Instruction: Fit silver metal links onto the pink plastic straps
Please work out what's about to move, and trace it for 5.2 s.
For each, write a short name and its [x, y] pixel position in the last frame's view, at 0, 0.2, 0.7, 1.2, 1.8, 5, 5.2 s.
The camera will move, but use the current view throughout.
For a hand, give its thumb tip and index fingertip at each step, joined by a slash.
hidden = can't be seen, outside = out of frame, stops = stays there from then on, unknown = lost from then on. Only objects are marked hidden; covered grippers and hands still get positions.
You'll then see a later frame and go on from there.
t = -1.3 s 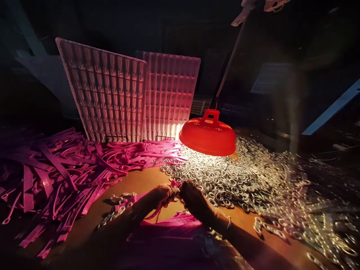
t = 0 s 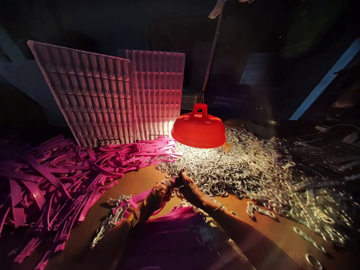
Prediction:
pink plastic strap: [161, 204] [160, 206] [169, 184] [183, 253] [178, 254] hidden [166, 183]
silver metal link: [176, 182] [175, 183] [179, 200] hidden hidden hidden hidden
silver metal link: hidden hidden hidden hidden hidden [188, 154] [187, 170]
left hand: [175, 185]/[170, 190] [178, 183]/[175, 192] [179, 189]/[173, 203] [183, 257]/outside [192, 263]/outside unknown
right hand: [176, 176]/[180, 182] [175, 179]/[179, 183] [176, 209]/[173, 198] [200, 269]/[188, 261] outside [187, 158]/[188, 159] [184, 167]/[185, 170]

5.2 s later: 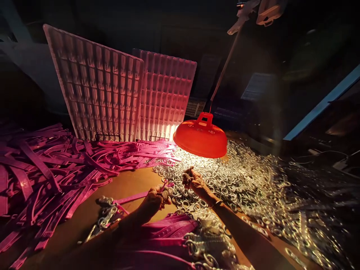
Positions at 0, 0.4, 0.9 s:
silver metal link: [186, 176] [174, 185] [172, 187]
right hand: [184, 173]/[184, 176] [177, 176]/[175, 186] [174, 185]/[173, 191]

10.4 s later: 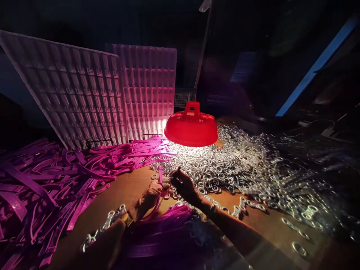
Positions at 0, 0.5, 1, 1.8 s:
pink plastic strap: [160, 191] [158, 198] [163, 200] [179, 208]
silver metal link: [173, 177] [179, 171] [175, 179] [186, 223]
left hand: [170, 184]/[169, 188] [167, 178]/[162, 180] [171, 178]/[164, 185] [183, 208]/[179, 222]
right hand: [173, 176]/[174, 179] [177, 168]/[177, 171] [174, 178]/[175, 179] [179, 232]/[179, 219]

